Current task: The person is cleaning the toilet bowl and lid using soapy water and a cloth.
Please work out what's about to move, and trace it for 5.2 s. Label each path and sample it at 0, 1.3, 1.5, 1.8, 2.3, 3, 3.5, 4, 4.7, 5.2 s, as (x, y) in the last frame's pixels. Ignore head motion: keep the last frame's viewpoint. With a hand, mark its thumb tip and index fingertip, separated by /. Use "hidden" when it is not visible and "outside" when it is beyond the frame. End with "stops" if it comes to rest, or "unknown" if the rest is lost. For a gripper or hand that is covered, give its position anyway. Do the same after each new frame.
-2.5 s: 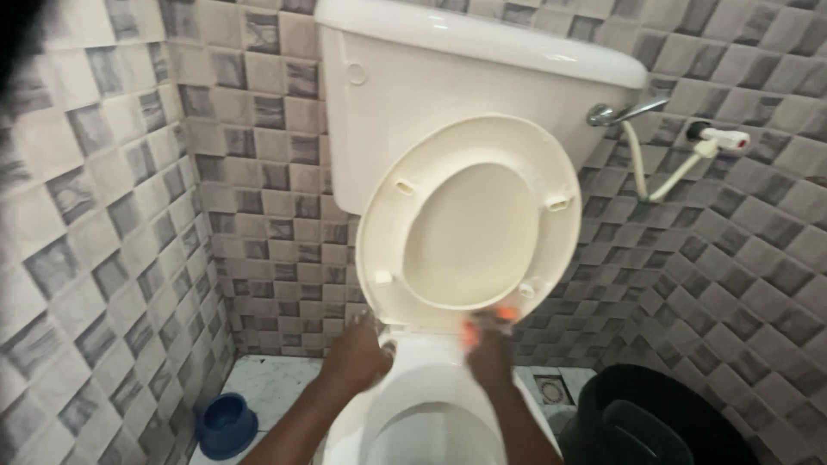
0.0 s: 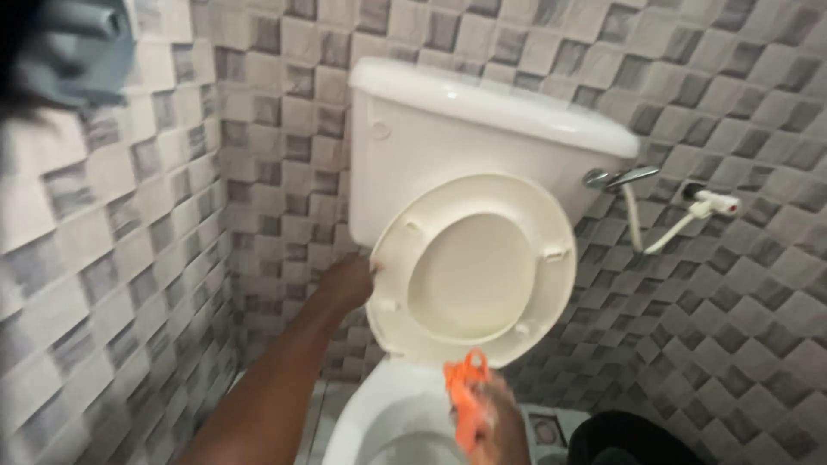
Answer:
orange cleaning cloth: hidden (446, 417) (475, 370) (385, 354) (322, 398) (359, 359) outside (466, 393) outside outside
left hand: (379, 264)/(370, 271) (378, 267)/(368, 274) (375, 282)/(364, 288) (363, 341)/(356, 342) (320, 423)/(317, 416) (341, 421)/(335, 391) (323, 399)/(338, 398) (346, 460)/(341, 406) (353, 464)/(334, 413) (348, 458)/(328, 408)

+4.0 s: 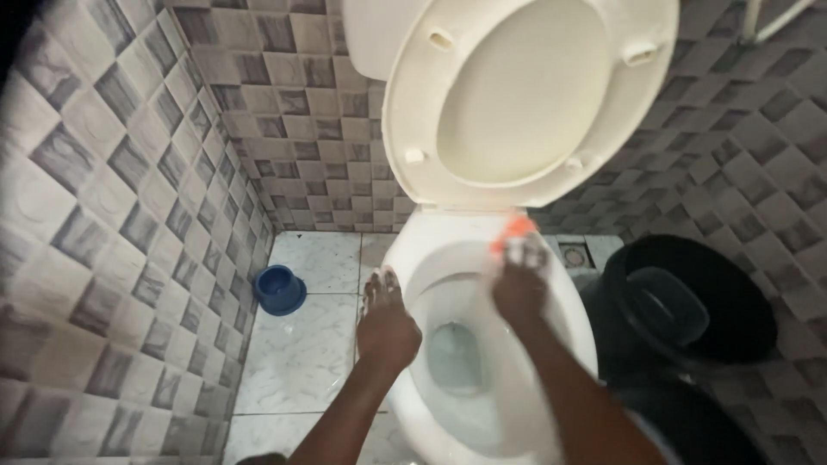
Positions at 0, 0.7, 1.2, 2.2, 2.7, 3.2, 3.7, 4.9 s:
orange cleaning cloth: (513, 236) (578, 316) (418, 360) (538, 235) (506, 227) (426, 257) (423, 275) (480, 330)
left hand: (401, 319)/(383, 272) (409, 322)/(377, 279) (402, 317)/(370, 276) (419, 312)/(384, 276) (410, 313)/(370, 284) (380, 303)/(373, 286) (376, 301)/(375, 281) (460, 321)/(442, 297)
right hand: (485, 271)/(499, 244) (549, 346)/(570, 325) (406, 399)/(424, 370) (522, 241)/(540, 238) (487, 241)/(509, 221) (414, 250)/(428, 243) (401, 279)/(408, 274) (499, 307)/(475, 302)

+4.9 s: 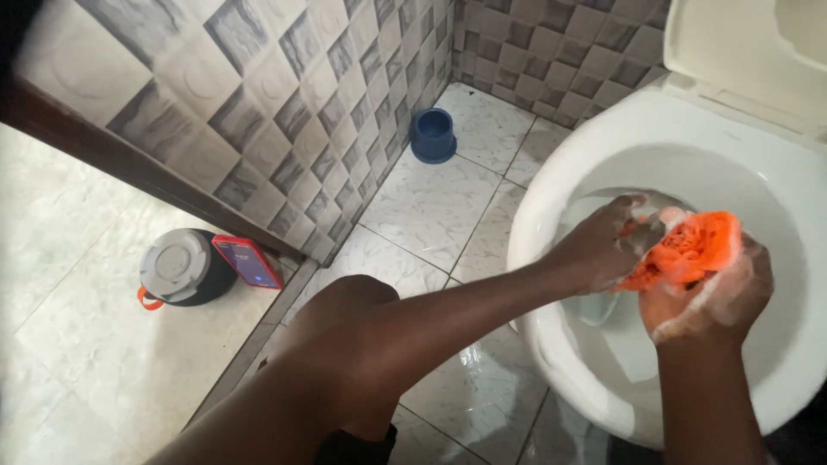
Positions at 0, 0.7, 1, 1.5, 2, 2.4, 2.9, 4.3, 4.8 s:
orange cleaning cloth: (687, 249) (642, 231) (642, 221) (623, 231) (560, 243) (571, 262) (700, 237) (584, 124) (551, 150)
left hand: (670, 226)/(648, 194) (645, 180)/(642, 191) (629, 200)/(624, 201) (595, 230)/(607, 217) (581, 185)/(587, 138) (591, 167)/(571, 138) (589, 163)/(562, 140) (541, 117)/(562, 146) (496, 94)/(513, 129)
right hand: (749, 232)/(708, 213) (718, 224)/(652, 192) (694, 212)/(649, 190) (613, 236)/(618, 220) (558, 241)/(560, 238) (567, 264)/(568, 270) (692, 233)/(689, 222) (569, 160)/(572, 144) (526, 194)/(537, 178)

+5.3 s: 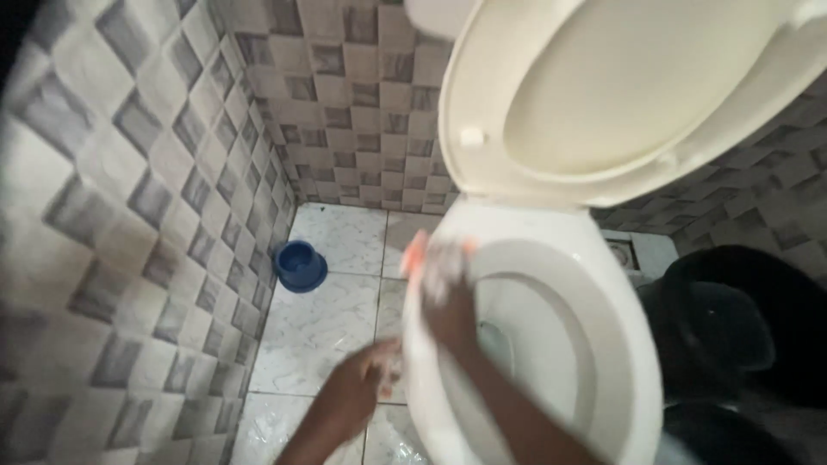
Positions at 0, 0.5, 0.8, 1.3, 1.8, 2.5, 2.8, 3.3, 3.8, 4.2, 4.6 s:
orange cleaning cloth: (424, 254) (501, 279) outside outside outside (595, 282) (648, 383) (546, 274) (594, 274) (453, 288) (436, 284)
left hand: (386, 371)/(402, 348) (416, 447)/(423, 419) (455, 406)/(410, 362) (460, 375)/(416, 346) (461, 372)/(417, 338) (460, 377)/(416, 344) (457, 381)/(412, 348) (455, 382)/(413, 354) (451, 383)/(406, 354) (440, 394)/(410, 350) (374, 434)/(390, 434)
right hand: (429, 287)/(430, 265) (439, 318)/(452, 300) outside outside outside/(614, 440) (603, 301)/(629, 279) (625, 401)/(661, 363) (531, 298)/(557, 263) (590, 297)/(596, 271) (430, 336)/(459, 295) (421, 315)/(464, 313)

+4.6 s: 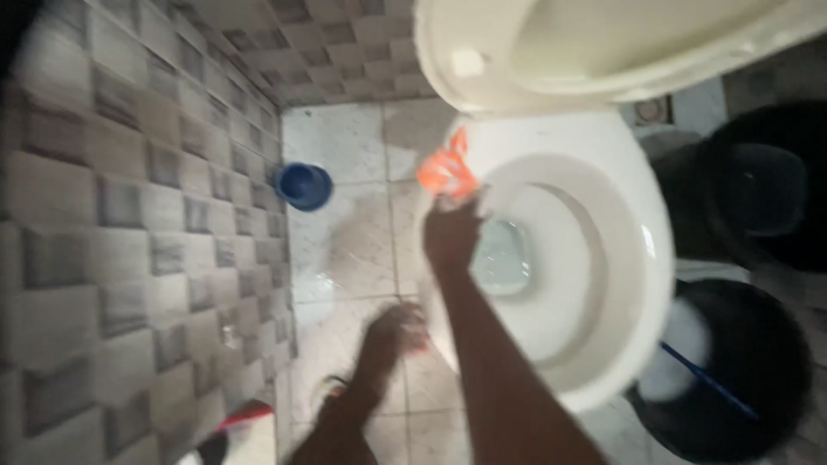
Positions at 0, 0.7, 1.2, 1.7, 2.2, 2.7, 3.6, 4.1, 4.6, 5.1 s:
orange cleaning cloth: (447, 171) (487, 315) (564, 312) (543, 279) (511, 270) (480, 231) (517, 322) (513, 287) (511, 276) (554, 313)
left hand: (404, 318)/(418, 314) (470, 263)/(425, 244) (475, 264)/(429, 246) (472, 268)/(425, 252) stops
right hand: (434, 207)/(479, 197) (487, 335)/(492, 317) (584, 323)/(580, 306) (513, 314)/(505, 290) (510, 307)/(511, 297) (477, 248)/(466, 245) (506, 345)/(490, 303) (489, 298)/(491, 290) (485, 300)/(485, 291) (466, 301)/(477, 284)

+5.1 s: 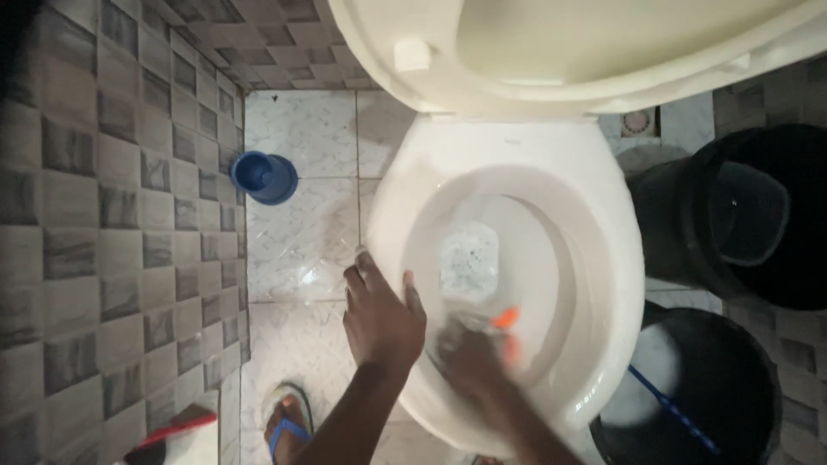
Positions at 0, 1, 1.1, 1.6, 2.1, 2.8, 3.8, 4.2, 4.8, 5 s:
orange cleaning cloth: (505, 331) (476, 352) (504, 374) (475, 383) (614, 345) (612, 312) (408, 173) (458, 199) (487, 407) (467, 411)
left hand: (406, 275)/(357, 251) (407, 276)/(360, 251) (408, 276)/(360, 251) (418, 271)/(368, 246) (416, 276)/(364, 248) (416, 273)/(363, 249) (401, 293)/(364, 260) (352, 345)/(353, 342) (391, 374)/(389, 366) (389, 381)/(396, 377)
right hand: (410, 311)/(429, 291) (476, 375)/(472, 342) (496, 379)/(501, 351) (466, 380)/(482, 378) (588, 360)/(626, 334) (604, 325)/(645, 311) (378, 214)/(381, 175) (364, 211)/(374, 194) (481, 434)/(480, 394) (438, 407)/(454, 376)

